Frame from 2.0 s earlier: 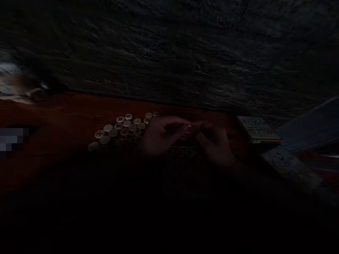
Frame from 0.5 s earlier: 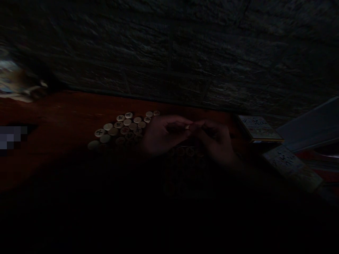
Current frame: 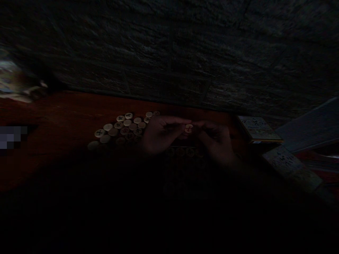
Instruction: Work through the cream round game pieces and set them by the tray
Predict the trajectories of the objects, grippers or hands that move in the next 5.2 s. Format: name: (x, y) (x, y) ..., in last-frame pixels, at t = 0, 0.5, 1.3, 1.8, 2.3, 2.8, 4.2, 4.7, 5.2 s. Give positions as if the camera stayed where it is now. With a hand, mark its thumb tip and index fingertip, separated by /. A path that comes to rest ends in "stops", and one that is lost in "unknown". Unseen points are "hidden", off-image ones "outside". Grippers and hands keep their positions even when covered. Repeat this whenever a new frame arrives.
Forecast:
left hand: (192, 126)/(193, 123) (195, 134)/(195, 128) (194, 134)/(194, 124) (193, 133)/(194, 129) (191, 126)/(192, 123) (193, 135)/(193, 128) (193, 131)/(193, 124) (190, 124)/(191, 120) (192, 125)/(191, 123)
right hand: (191, 128)/(187, 128) (188, 130)/(189, 133) (188, 127)/(188, 127) (187, 129)/(189, 131) (190, 125)/(188, 128) (186, 131)/(190, 131) (191, 123)/(190, 128) (191, 124)/(190, 123) (185, 133)/(190, 126)

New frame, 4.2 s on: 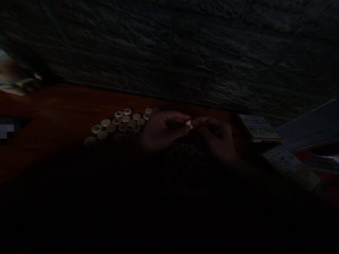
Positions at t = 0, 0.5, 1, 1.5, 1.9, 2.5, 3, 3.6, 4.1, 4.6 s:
left hand: (194, 129)/(194, 121) (191, 121)/(192, 117) (193, 122)/(192, 120) (196, 124)/(193, 125) (196, 122)/(192, 126) (196, 123)/(193, 126) (195, 122)/(193, 127) (195, 123)/(194, 127) (195, 125)/(192, 129) (194, 126)/(191, 130)
right hand: (192, 120)/(190, 125) (192, 121)/(191, 120) (186, 130)/(190, 124) (186, 132)/(188, 120) (187, 132)/(189, 118) (187, 132)/(188, 119) stops

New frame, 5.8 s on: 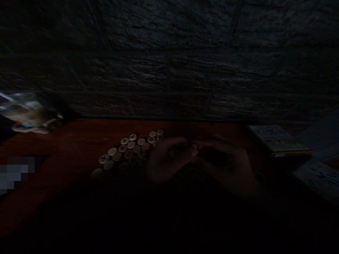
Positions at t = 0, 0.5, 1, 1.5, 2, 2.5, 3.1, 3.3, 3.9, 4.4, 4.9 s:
left hand: (200, 150)/(198, 152) (199, 150)/(196, 156) (199, 151)/(198, 156) (200, 150)/(200, 154) (200, 149)/(196, 155) (199, 148)/(197, 154) (198, 147)/(198, 153) (200, 149)/(198, 153) (199, 150)/(197, 151) (197, 149)/(197, 146) (200, 154)/(202, 145)
right hand: (192, 158)/(192, 143) (193, 159)/(192, 143) (192, 159)/(191, 143) (192, 159)/(191, 143) (192, 159)/(191, 142) (192, 158)/(192, 141) (192, 158)/(191, 142) (193, 158)/(191, 144) (192, 159)/(191, 143) (196, 157)/(193, 142) (198, 146)/(198, 139)

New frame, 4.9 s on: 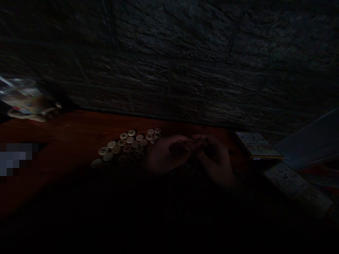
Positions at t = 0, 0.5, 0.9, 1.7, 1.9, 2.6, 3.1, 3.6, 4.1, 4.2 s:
left hand: (192, 152)/(194, 145) (190, 147)/(192, 142) (192, 146)/(194, 143) (188, 148)/(194, 139) (190, 152)/(196, 139) (189, 146)/(194, 141) (191, 150)/(196, 144) (189, 148)/(191, 144) (191, 151)/(194, 143) (191, 152)/(194, 142)
right hand: (191, 145)/(191, 139) (190, 146)/(190, 140) (189, 146)/(187, 148) (186, 149)/(189, 147) (188, 147)/(189, 148) (189, 150)/(187, 148) (189, 146)/(189, 152) (196, 144)/(191, 148) (189, 146)/(189, 146) (189, 145)/(189, 146)

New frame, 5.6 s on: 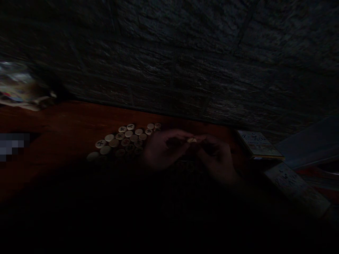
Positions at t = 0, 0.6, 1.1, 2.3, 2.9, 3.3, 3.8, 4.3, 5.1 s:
cream round game piece with red character: (192, 140) (193, 142) (191, 143) (191, 139) (190, 140) (189, 140) (189, 146) (199, 159) hidden
left hand: (191, 145)/(195, 137) (192, 145)/(193, 141) (191, 145)/(193, 142) (192, 142)/(192, 137) (191, 141)/(192, 134) (189, 136)/(194, 140) (191, 143)/(191, 132) (189, 135)/(193, 137) (176, 217)/(191, 215)
right hand: (192, 145)/(190, 143) (193, 141)/(189, 144) (195, 143)/(192, 140) (196, 141)/(192, 139) (188, 146)/(191, 142) (187, 148)/(188, 137) (187, 153)/(188, 146) (205, 172)/(200, 163) (205, 216)/(189, 202)

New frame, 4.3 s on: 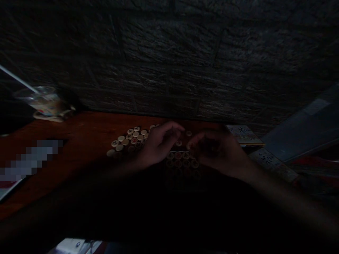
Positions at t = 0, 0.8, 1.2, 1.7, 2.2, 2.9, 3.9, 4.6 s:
cream round game piece with red character: (189, 146) hidden hidden hidden hidden (179, 184) stops
left hand: (181, 130)/(185, 132) (175, 185)/(185, 182) (177, 189)/(185, 188) (177, 192)/(185, 189) (181, 187)/(190, 189) (160, 141)/(163, 142) (172, 172)/(175, 173) (154, 126)/(159, 123)
right hand: (194, 155)/(190, 149) (197, 188)/(185, 178) (199, 191)/(185, 178) (204, 187)/(197, 192) (204, 193)/(194, 192) (213, 150)/(211, 156) (213, 154)/(208, 155) (211, 155)/(203, 158)

